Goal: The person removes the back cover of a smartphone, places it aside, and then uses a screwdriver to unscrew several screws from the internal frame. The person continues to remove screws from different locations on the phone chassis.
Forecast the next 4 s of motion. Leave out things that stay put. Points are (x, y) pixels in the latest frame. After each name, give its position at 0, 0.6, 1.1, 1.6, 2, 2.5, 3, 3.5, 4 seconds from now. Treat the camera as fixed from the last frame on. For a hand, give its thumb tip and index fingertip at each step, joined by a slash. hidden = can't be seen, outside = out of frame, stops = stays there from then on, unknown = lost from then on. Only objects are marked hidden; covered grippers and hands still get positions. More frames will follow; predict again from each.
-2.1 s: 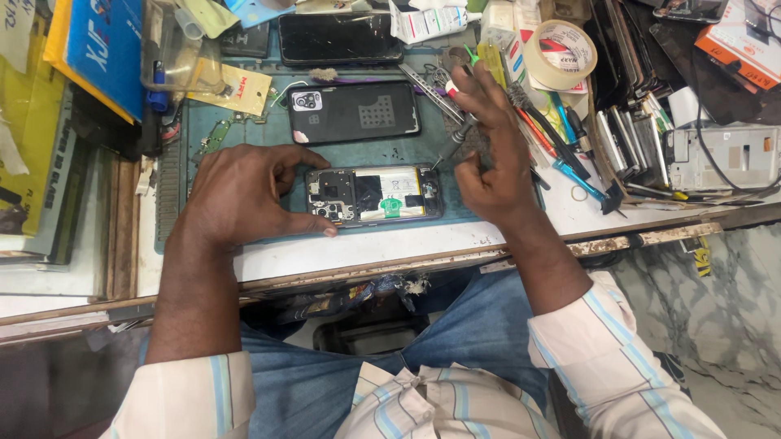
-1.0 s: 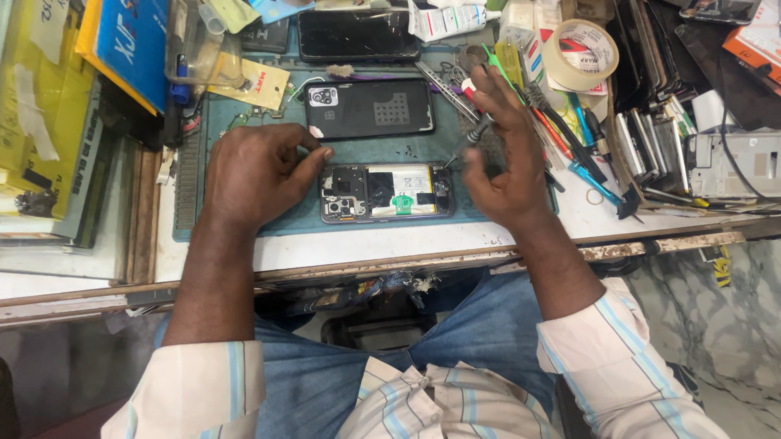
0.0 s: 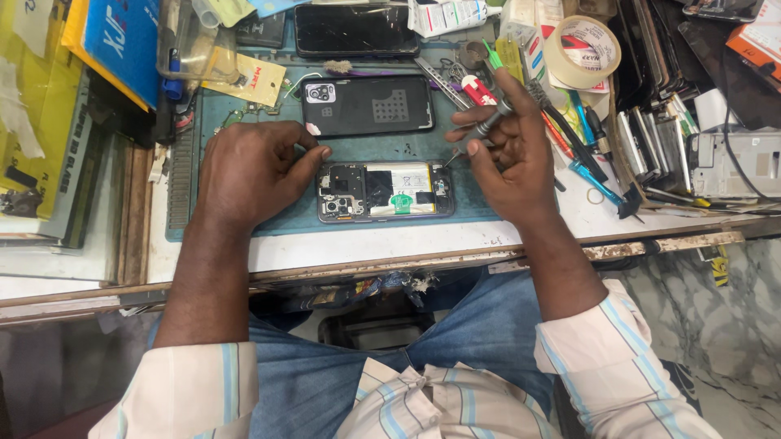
grey precision screwdriver: (481, 129) (488, 104) (431, 50) (452, 49) (430, 102) (433, 115) (432, 115) (437, 124) (437, 117)
left hand: (321, 153)/(308, 148) (321, 152)/(309, 149) (318, 153)/(303, 154) (327, 164)/(309, 156) (334, 189)/(311, 159) stops
right hand: (474, 142)/(502, 74) (468, 116)/(487, 70) (418, 54)/(426, 41) (436, 52)/(446, 45) (414, 122)/(414, 63) (412, 140)/(413, 89) (411, 145)/(413, 90) (433, 147)/(413, 117) (449, 131)/(419, 101)

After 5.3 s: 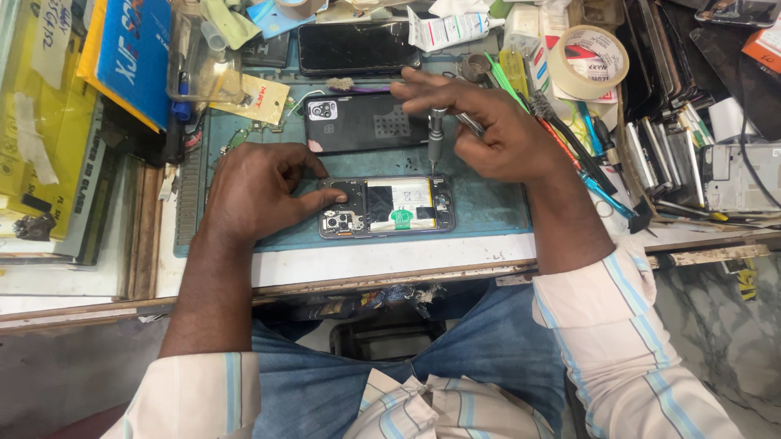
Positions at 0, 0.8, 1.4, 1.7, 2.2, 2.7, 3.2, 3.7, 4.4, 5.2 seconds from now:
grey precision screwdriver: (436, 137) (442, 128) (466, 68) (452, 74) (478, 67) (443, 102) (449, 88) (450, 75) (485, 168) (475, 167)
right hand: (466, 140)/(406, 112) (445, 145)/(417, 79) (456, 65)/(467, 56) (444, 72)/(447, 64) (458, 76)/(469, 61) (424, 118)/(434, 93) (434, 95)/(445, 79) (443, 74)/(448, 63) (465, 177)/(496, 121) (454, 177)/(478, 130)

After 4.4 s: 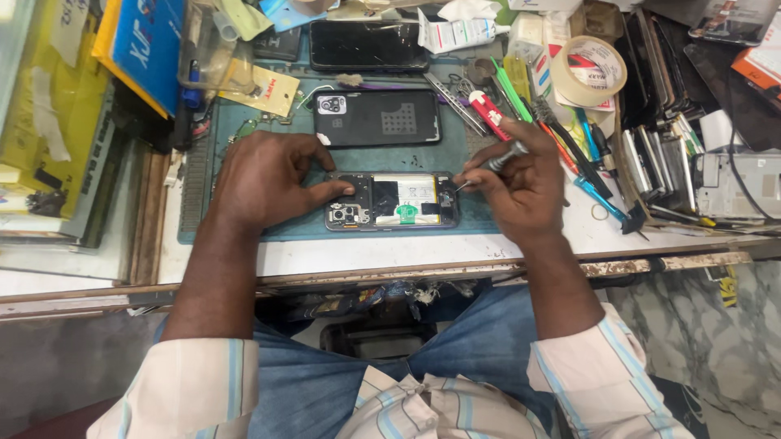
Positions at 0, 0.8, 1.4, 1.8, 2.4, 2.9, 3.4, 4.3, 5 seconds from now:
grey precision screwdriver: (493, 165) (482, 164) (477, 191) (475, 197) (466, 195) (468, 190) (466, 190) stops
right hand: (472, 173)/(507, 119) (462, 173)/(488, 128) (455, 205)/(477, 157) (451, 213)/(471, 165) (447, 222)/(460, 167) (465, 190)/(463, 150) (475, 194)/(465, 145) (467, 194)/(468, 149) (451, 204)/(469, 139)

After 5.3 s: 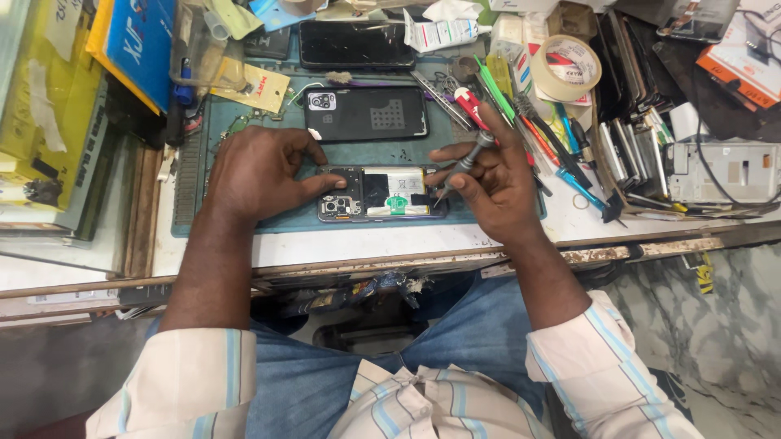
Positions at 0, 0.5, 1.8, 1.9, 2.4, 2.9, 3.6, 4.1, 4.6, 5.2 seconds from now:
grey precision screwdriver: (464, 165) (481, 108) (507, 129) (500, 147) (481, 162) (478, 167) (480, 164) stops
left hand: (337, 191)/(316, 165) (337, 192)/(313, 164) (342, 191)/(317, 164) (343, 191)/(318, 164) (349, 191)/(322, 164) (349, 193)/(322, 166) (346, 191)/(321, 163) (345, 192)/(320, 163) (346, 191)/(319, 164) (287, 149)/(326, 119)
right hand: (452, 180)/(484, 108) (465, 119)/(475, 102) (492, 134)/(513, 111) (483, 153)/(518, 116) (467, 174)/(495, 124) (455, 179)/(490, 131) (460, 180)/(471, 132) (469, 170)/(472, 123) (469, 170)/(471, 120) (466, 167)/(475, 113)

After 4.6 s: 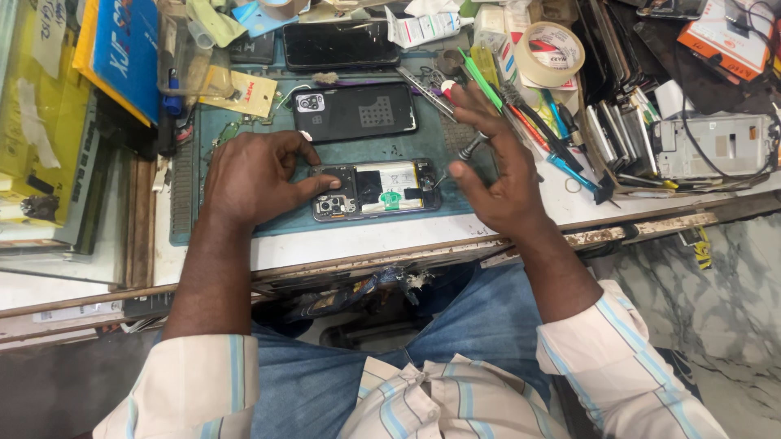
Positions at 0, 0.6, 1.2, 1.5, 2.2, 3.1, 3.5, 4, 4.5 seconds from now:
grey precision screwdriver: (465, 152) (465, 153) (458, 154) (459, 155) (458, 156) (437, 59) (453, 62) (441, 124) (439, 133)
left hand: (337, 192)/(308, 166) (273, 153)/(312, 122) (310, 140)/(300, 138) (321, 151)/(308, 150) (320, 152)/(307, 152) (316, 157)/(304, 155) (327, 165)/(308, 158) (337, 188)/(310, 161) (336, 186)/(311, 162)
right hand: (458, 162)/(456, 113) (454, 160)/(459, 105) (448, 175)/(453, 117) (451, 172)/(452, 114) (446, 171)/(454, 108) (423, 62)/(426, 53) (438, 62)/(442, 51) (428, 134)/(438, 80) (424, 146)/(431, 96)

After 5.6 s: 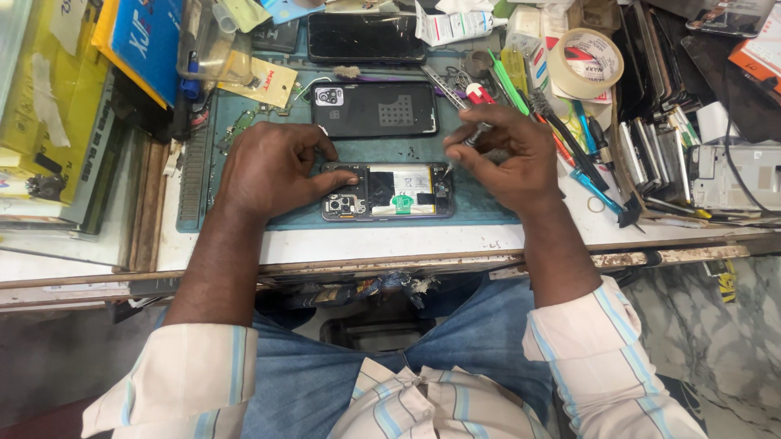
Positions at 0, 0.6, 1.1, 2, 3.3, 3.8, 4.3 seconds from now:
left hand: (347, 186)/(325, 160) (348, 181)/(325, 159) (331, 132)/(287, 56) (337, 144)/(325, 118) (326, 142)/(315, 140) stops
right hand: (452, 150)/(462, 110) (456, 150)/(458, 105) (457, 150)/(464, 94) (442, 153)/(458, 100) (450, 152)/(447, 106) (483, 148)/(452, 97) (481, 139)/(459, 98)

